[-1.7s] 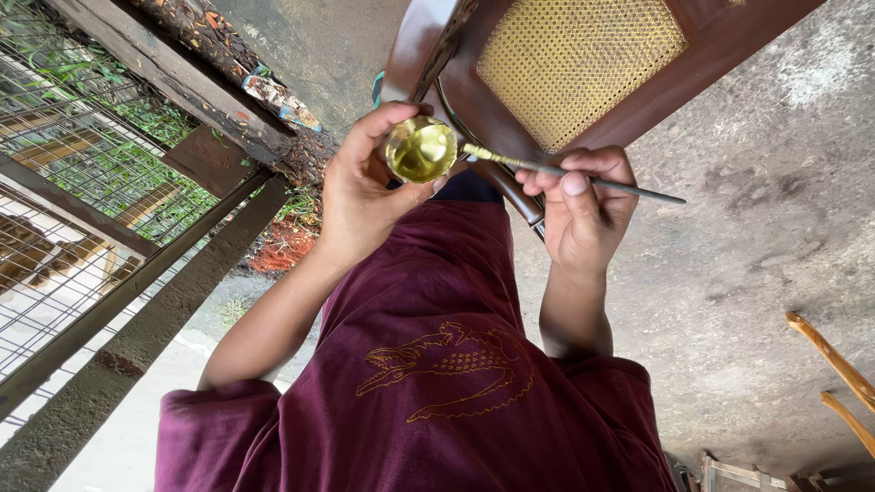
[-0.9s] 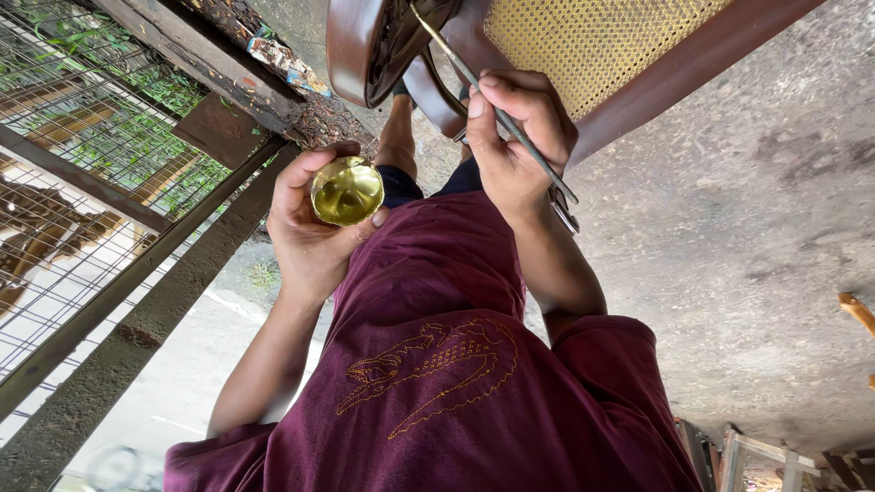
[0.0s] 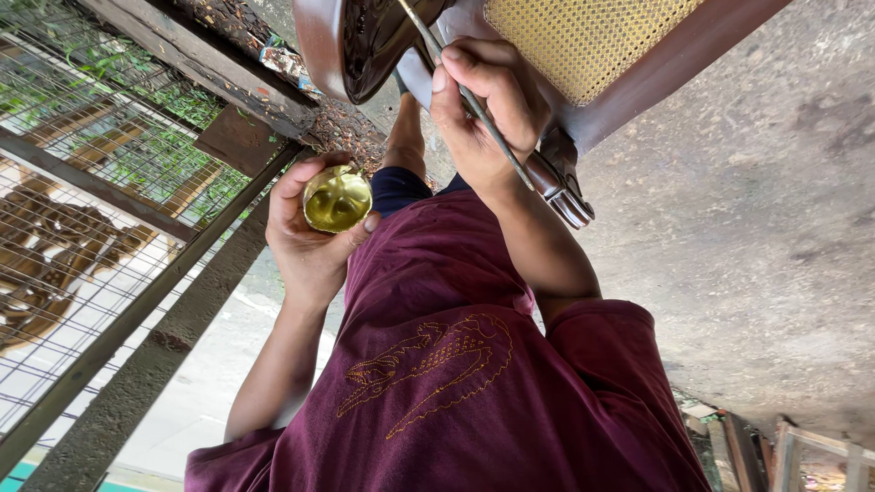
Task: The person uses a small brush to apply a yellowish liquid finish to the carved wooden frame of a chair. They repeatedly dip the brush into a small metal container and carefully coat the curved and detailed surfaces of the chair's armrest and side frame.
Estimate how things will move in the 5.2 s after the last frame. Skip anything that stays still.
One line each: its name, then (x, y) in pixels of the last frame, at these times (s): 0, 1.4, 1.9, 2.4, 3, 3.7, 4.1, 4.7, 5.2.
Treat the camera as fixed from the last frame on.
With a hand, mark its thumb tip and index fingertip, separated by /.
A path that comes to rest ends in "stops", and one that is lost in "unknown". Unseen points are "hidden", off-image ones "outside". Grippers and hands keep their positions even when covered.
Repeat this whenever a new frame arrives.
small metal cup of gold finish: (336, 198) (341, 197) (344, 198) (347, 197) stops
thin dark-handled paintbrush: (462, 90) (439, 79) (442, 90) (442, 74) (442, 85) (450, 83) (450, 89) stops
left hand: (378, 220)/(319, 166) (382, 220)/(331, 163) (385, 222)/(333, 164) (387, 221)/(337, 164) (387, 222)/(338, 164) stops
right hand: (438, 63)/(448, 57) (414, 55)/(425, 44) (419, 63)/(430, 54) (416, 50)/(429, 37) (416, 59)/(428, 49) (424, 59)/(444, 62) (428, 63)/(448, 71) (429, 69)/(450, 71) (430, 75)/(449, 74)

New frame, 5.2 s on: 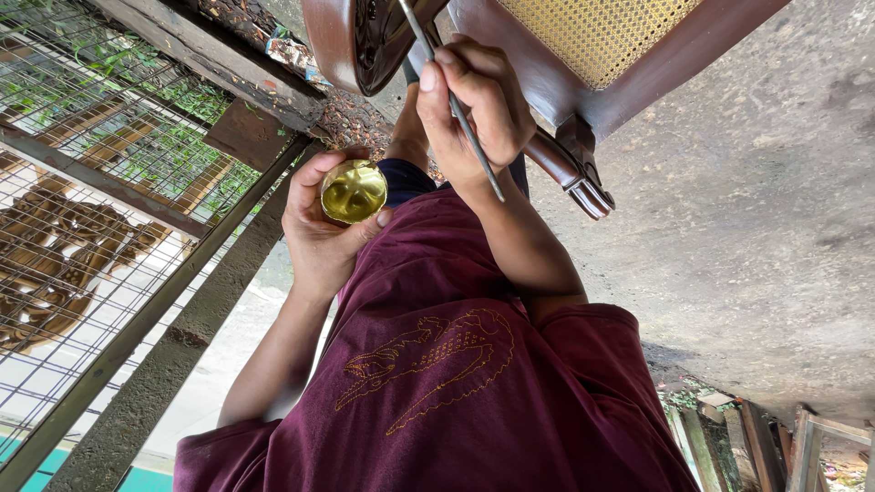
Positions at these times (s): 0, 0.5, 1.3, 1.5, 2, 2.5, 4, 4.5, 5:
small metal cup of gold finish: (353, 191) (352, 189) (349, 190) (352, 191) (353, 188) (353, 189) (354, 191) (352, 165) (384, 155)
thin dark-handled paintbrush: (446, 90) (481, 89) (461, 84) (460, 88) (484, 82) (508, 51) (504, 56) (535, 129) (467, 335)
left hand: (391, 216)/(342, 157) (387, 215)/(340, 158) (385, 212)/(336, 155) (388, 213)/(339, 157) (388, 211)/(340, 154) (389, 211)/(340, 155) (391, 215)/(342, 158) (387, 195)/(337, 129) (405, 184)/(361, 105)
right hand: (425, 69)/(444, 68) (456, 77)/(474, 67) (429, 50)/(446, 47) (430, 58)/(447, 55) (457, 49)/(473, 47) (487, 37)/(491, 30) (482, 37)/(479, 31) (522, 129)/(539, 116) (434, 289)/(449, 290)

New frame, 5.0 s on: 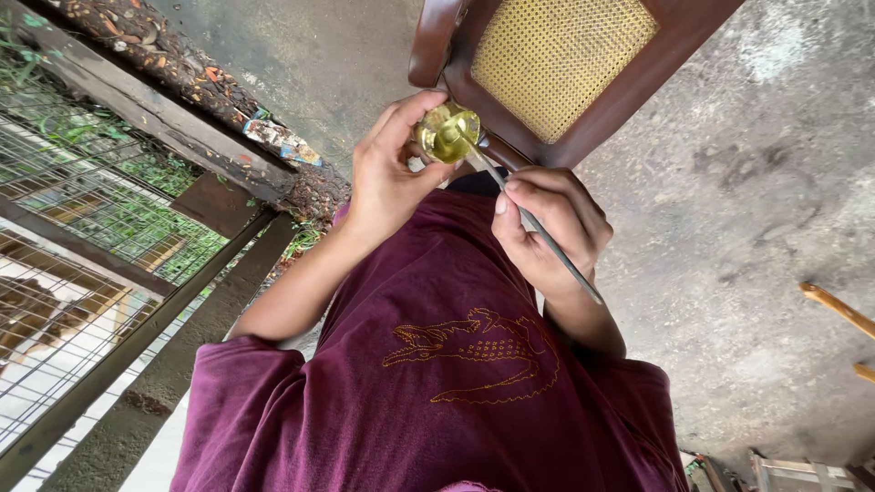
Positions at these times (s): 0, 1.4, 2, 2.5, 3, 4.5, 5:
small metal cup of gold finish: (447, 133) (450, 124) (416, 153) (435, 194) (443, 196) (444, 193) (426, 200)
thin dark-handled paintbrush: (526, 216) (582, 178) (531, 123) (522, 114) (513, 105) (498, 95) (507, 107)
left hand: (456, 158)/(441, 95) (462, 161)/(445, 84) (442, 174)/(407, 121) (453, 211)/(431, 169) (460, 214)/(441, 171) (460, 213)/(441, 170) (442, 217)/(421, 179)
right hand: (502, 190)/(515, 184) (584, 177)/(584, 174) (525, 124)/(532, 117) (521, 116)/(524, 110) (505, 102)/(513, 96) (491, 96)/(499, 91) (517, 96)/(507, 109)

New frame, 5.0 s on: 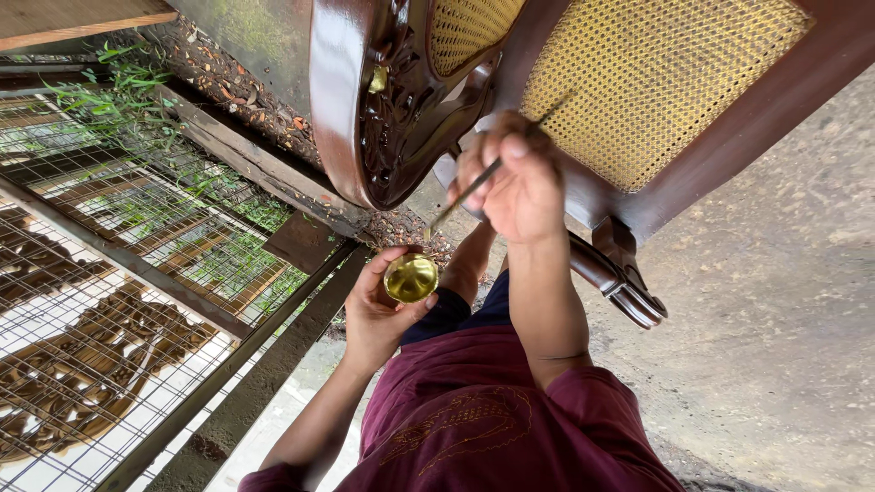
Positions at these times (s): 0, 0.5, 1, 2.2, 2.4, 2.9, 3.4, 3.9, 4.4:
small metal cup of gold finish: (410, 277) (386, 276) (388, 282) (387, 282) (387, 283) (400, 272) (406, 282) (411, 291) (382, 295)
thin dark-handled paintbrush: (500, 161) (410, 220) (405, 208) (407, 206) (417, 210) (516, 167) (436, 204) (414, 236) (392, 244)
left hand: (433, 299)/(405, 248) (410, 296)/(380, 250) (410, 301)/(381, 255) (413, 303)/(382, 256) (413, 303)/(382, 255) (422, 295)/(392, 245) (433, 311)/(397, 247) (437, 325)/(400, 253) (419, 323)/(369, 251)
right hand: (515, 143)/(501, 164) (413, 215)/(417, 228) (402, 196)/(413, 207) (407, 196)/(415, 210) (416, 205)/(419, 222) (520, 159)/(512, 170) (453, 216)/(440, 197) (423, 250)/(412, 232) (482, 287)/(450, 241)

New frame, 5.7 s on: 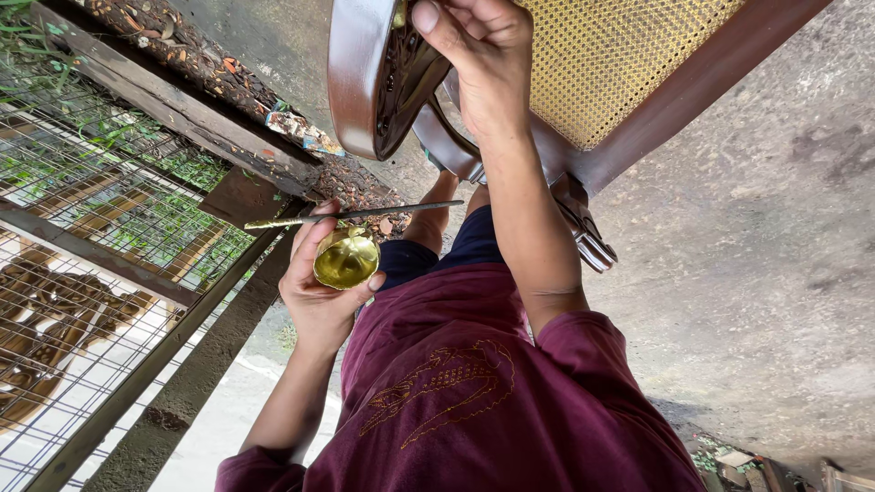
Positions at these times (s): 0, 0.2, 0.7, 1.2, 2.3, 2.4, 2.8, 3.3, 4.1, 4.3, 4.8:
small metal cup of gold finish: (346, 257) (345, 257) (338, 257) (339, 251) (311, 256) (305, 253) (326, 249) (373, 249) (371, 283) stops
thin dark-handled paintbrush: (354, 215) (353, 215) (346, 211) (346, 207) (316, 209) (306, 204) (337, 190) (419, 176) (498, 109) (478, 108) (475, 115)
left hand: (382, 278)/(331, 220) (381, 277)/(330, 221) (376, 274)/(324, 218) (376, 270)/(324, 214) (355, 271)/(293, 216) (349, 268)/(283, 211) (367, 277)/(299, 203) (401, 289)/(361, 206) (407, 303)/(360, 245) stops
right hand: (424, 17)/outside (420, 9)/(430, 7) (436, 12)/(471, 43) outside/(462, 15) (435, 151)/(443, 160) (417, 183)/(414, 175) (394, 232)/(375, 160) (446, 193)/(449, 172) (478, 101)/(483, 84) (459, 103)/(468, 89) (451, 106)/(467, 96)

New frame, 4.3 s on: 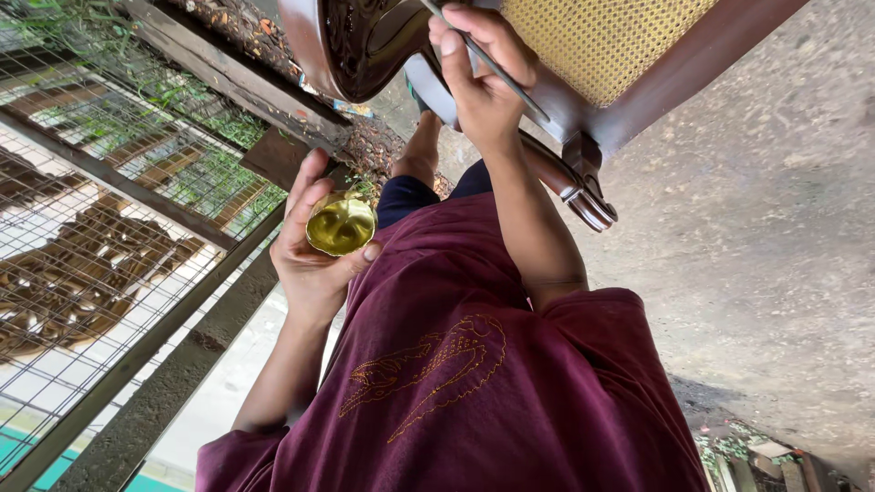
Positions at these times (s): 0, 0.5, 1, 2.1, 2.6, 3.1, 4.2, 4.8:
thin dark-handled paintbrush: (468, 41) (462, 48) (466, 53) (484, 64) (517, 43) (558, 54) (525, 51) (542, 56)
left hand: (379, 248)/(327, 182) (381, 249)/(331, 181) (382, 250)/(333, 182) (384, 251)/(338, 186) (386, 253)/(341, 186) (391, 260)/(344, 191) (393, 254)/(351, 192) (392, 252)/(349, 186)
right hand: (447, 36)/(455, 18) (435, 37)/(452, 24) (440, 38)/(457, 29) (449, 41)/(461, 30) (491, 31)/(476, 35) (477, 17)/(461, 39) (466, 26)/(483, 62) (469, 26)/(475, 47)

